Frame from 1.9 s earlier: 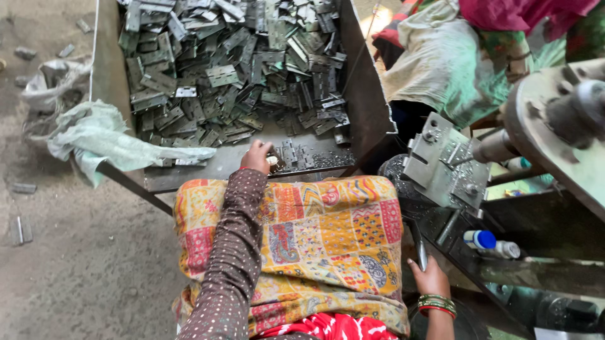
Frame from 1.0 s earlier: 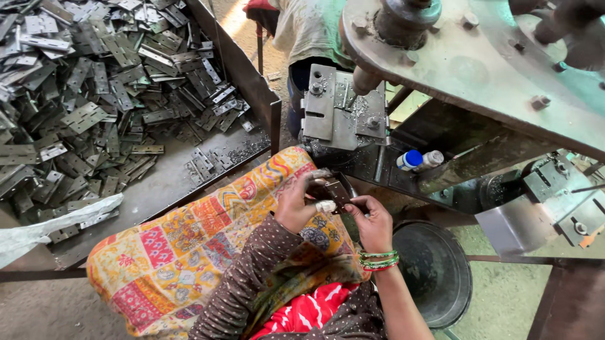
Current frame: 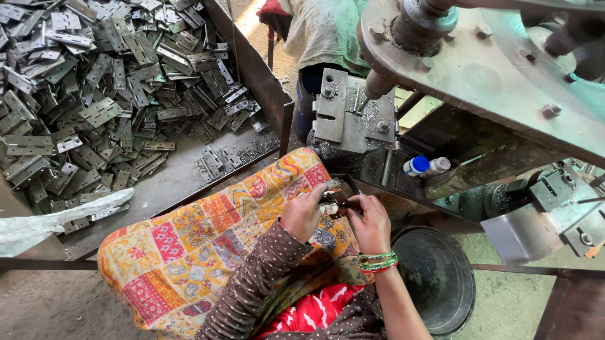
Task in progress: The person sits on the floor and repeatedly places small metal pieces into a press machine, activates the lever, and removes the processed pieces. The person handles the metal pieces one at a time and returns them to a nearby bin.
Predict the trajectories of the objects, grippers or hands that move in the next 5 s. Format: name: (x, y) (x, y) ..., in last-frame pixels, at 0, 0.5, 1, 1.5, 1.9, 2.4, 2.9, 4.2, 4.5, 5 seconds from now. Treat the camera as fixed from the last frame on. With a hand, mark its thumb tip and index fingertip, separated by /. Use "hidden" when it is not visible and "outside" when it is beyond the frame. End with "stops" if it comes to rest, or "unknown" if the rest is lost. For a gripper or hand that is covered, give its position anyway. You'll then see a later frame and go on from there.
small steel hinge: (336, 200) (337, 201) (365, 184) (348, 155) (337, 136) (342, 122) (341, 116) (346, 120) (340, 113) (342, 113)
metal press lever handle: (356, 188) (356, 188) (356, 188) (355, 212) (360, 198) (359, 193) (347, 205) (359, 197) stops
left hand: (317, 205)/(326, 185) (316, 205)/(320, 182) (337, 187)/(343, 177) (343, 171)/(342, 153) (340, 160)/(338, 145) (344, 136)/(341, 134) stops
right hand: (348, 209)/(352, 200) (350, 212)/(354, 204) (365, 214)/(379, 197) (356, 219)/(369, 212) (358, 219)/(374, 217) (353, 209)/(369, 207) (344, 222)/(353, 222) (354, 211)/(368, 209) stops

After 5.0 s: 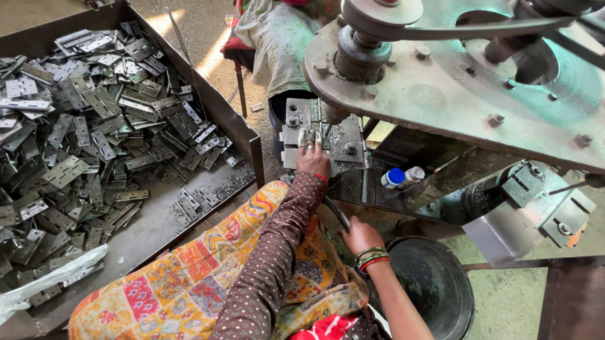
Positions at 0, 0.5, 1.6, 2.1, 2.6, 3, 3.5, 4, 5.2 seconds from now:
small steel hinge: (316, 138) (315, 136) (317, 119) (332, 170) (317, 162) (313, 152) (323, 155) (314, 142) (315, 127)
left hand: (322, 160)/(319, 160) (321, 158)/(319, 158) (318, 145)/(319, 148) (328, 181)/(326, 173) (312, 168)/(311, 157) (314, 167)/(314, 150) (324, 177)/(321, 171) (321, 160)/(319, 157) (318, 156)/(317, 153)
right hand: (342, 234)/(355, 230) (341, 233)/(353, 231) (340, 238)/(348, 233) (347, 216)/(361, 206) (349, 216)/(360, 208) (348, 215)/(358, 208) (347, 218)/(357, 211) (337, 234)/(348, 225) (341, 234)/(354, 228)

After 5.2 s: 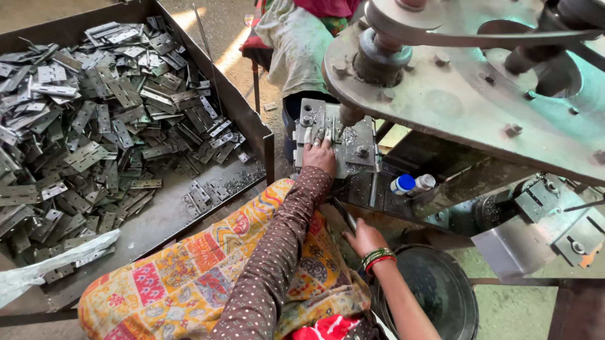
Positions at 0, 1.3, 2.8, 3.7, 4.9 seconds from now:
small steel hinge: (192, 205) (196, 202) (319, 161) (319, 155) (328, 140)
metal press lever handle: (350, 220) (355, 223) (351, 226) (351, 219) (345, 232)
left hand: (328, 159)/(327, 156) (192, 200)/(186, 195) (321, 187)/(324, 166) (315, 178)/(321, 152) (330, 161)/(328, 156)
right hand: (346, 239)/(360, 234) (347, 235)/(364, 234) (344, 237)/(360, 233) (344, 236)/(361, 231) (341, 245)/(350, 242)

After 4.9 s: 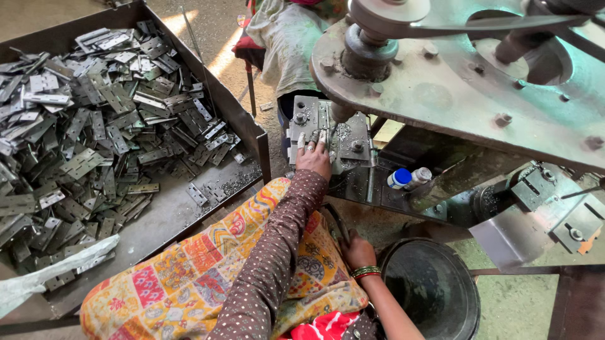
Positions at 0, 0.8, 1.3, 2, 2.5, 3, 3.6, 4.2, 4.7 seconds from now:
small steel hinge: (321, 140) (318, 138) (318, 121) (322, 123) (334, 171) (318, 148) (326, 160) (321, 144) (320, 138)
left hand: (325, 161)/(323, 156) (321, 161)/(321, 157) (321, 146)/(321, 145) (324, 149)/(323, 147) (325, 187)/(329, 171) (323, 154)/(319, 147) (324, 186)/(322, 170) (324, 164)/(323, 163) (324, 161)/(322, 160)
right hand: (340, 244)/(348, 241) (338, 241)/(349, 237) (343, 244)/(352, 241) (341, 242)/(349, 237) (348, 222)/(360, 214) (347, 224)/(357, 217) (345, 225)/(354, 218) (342, 241)/(350, 233) (342, 239)/(355, 233)

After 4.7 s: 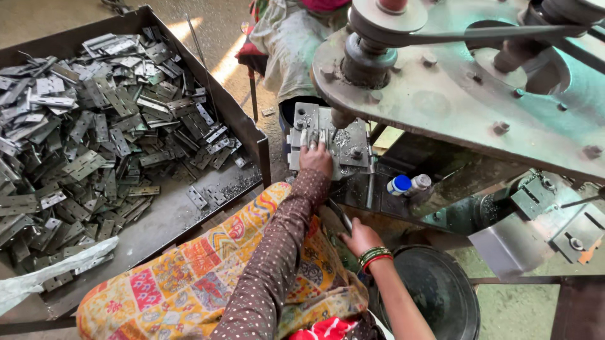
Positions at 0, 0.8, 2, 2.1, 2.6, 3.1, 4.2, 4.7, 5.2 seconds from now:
small steel hinge: (322, 140) (324, 138) (323, 131) (323, 129) (240, 164) hidden hidden hidden hidden
small steel hinge: (198, 197) (198, 197) (198, 197) (198, 197) (198, 197) (208, 201) (213, 195) (287, 146) (319, 156)
metal press lever handle: (345, 221) (342, 231) (347, 225) (342, 233) (356, 227) (354, 224) (354, 221) (349, 221) (349, 219)
left hand: (326, 162)/(324, 162) (326, 160)/(322, 162) (324, 157)/(324, 158) (324, 153)/(324, 153) (271, 171)/(265, 163) (204, 202)/(194, 191) (209, 201)/(208, 187) (284, 161)/(288, 146) (311, 179)/(305, 149)

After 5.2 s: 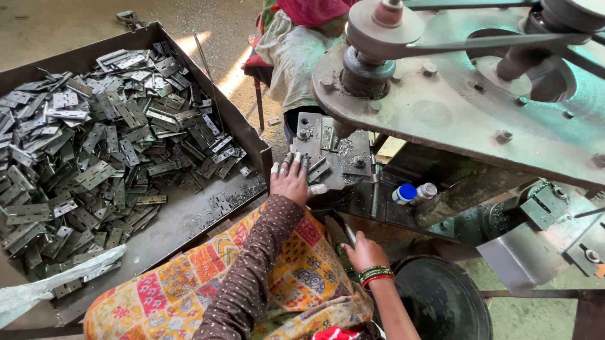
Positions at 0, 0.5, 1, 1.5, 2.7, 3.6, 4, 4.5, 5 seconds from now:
small steel hinge: (318, 169) (331, 179) (323, 158) (320, 160) (320, 142) (321, 164) (325, 173) (321, 163) (319, 159)
metal press lever handle: (349, 232) (350, 233) (352, 230) (344, 240) (345, 243) (349, 234) (348, 234) (349, 235) (342, 244)
left hand: (309, 192)/(304, 162) (330, 203)/(328, 190) (329, 178)/(327, 173) (329, 176)/(327, 173) (321, 171)/(322, 162) (327, 172)/(328, 165) (320, 194)/(314, 177) (325, 180)/(325, 177) (325, 179)/(324, 179)
right hand: (344, 245)/(360, 244) (342, 246)/(361, 242) (346, 243)/(363, 240) (344, 250)/(356, 248) (343, 253)/(352, 252) (347, 237)/(358, 229) (346, 237)/(357, 229) (345, 236)/(356, 231) (339, 259)/(349, 250)

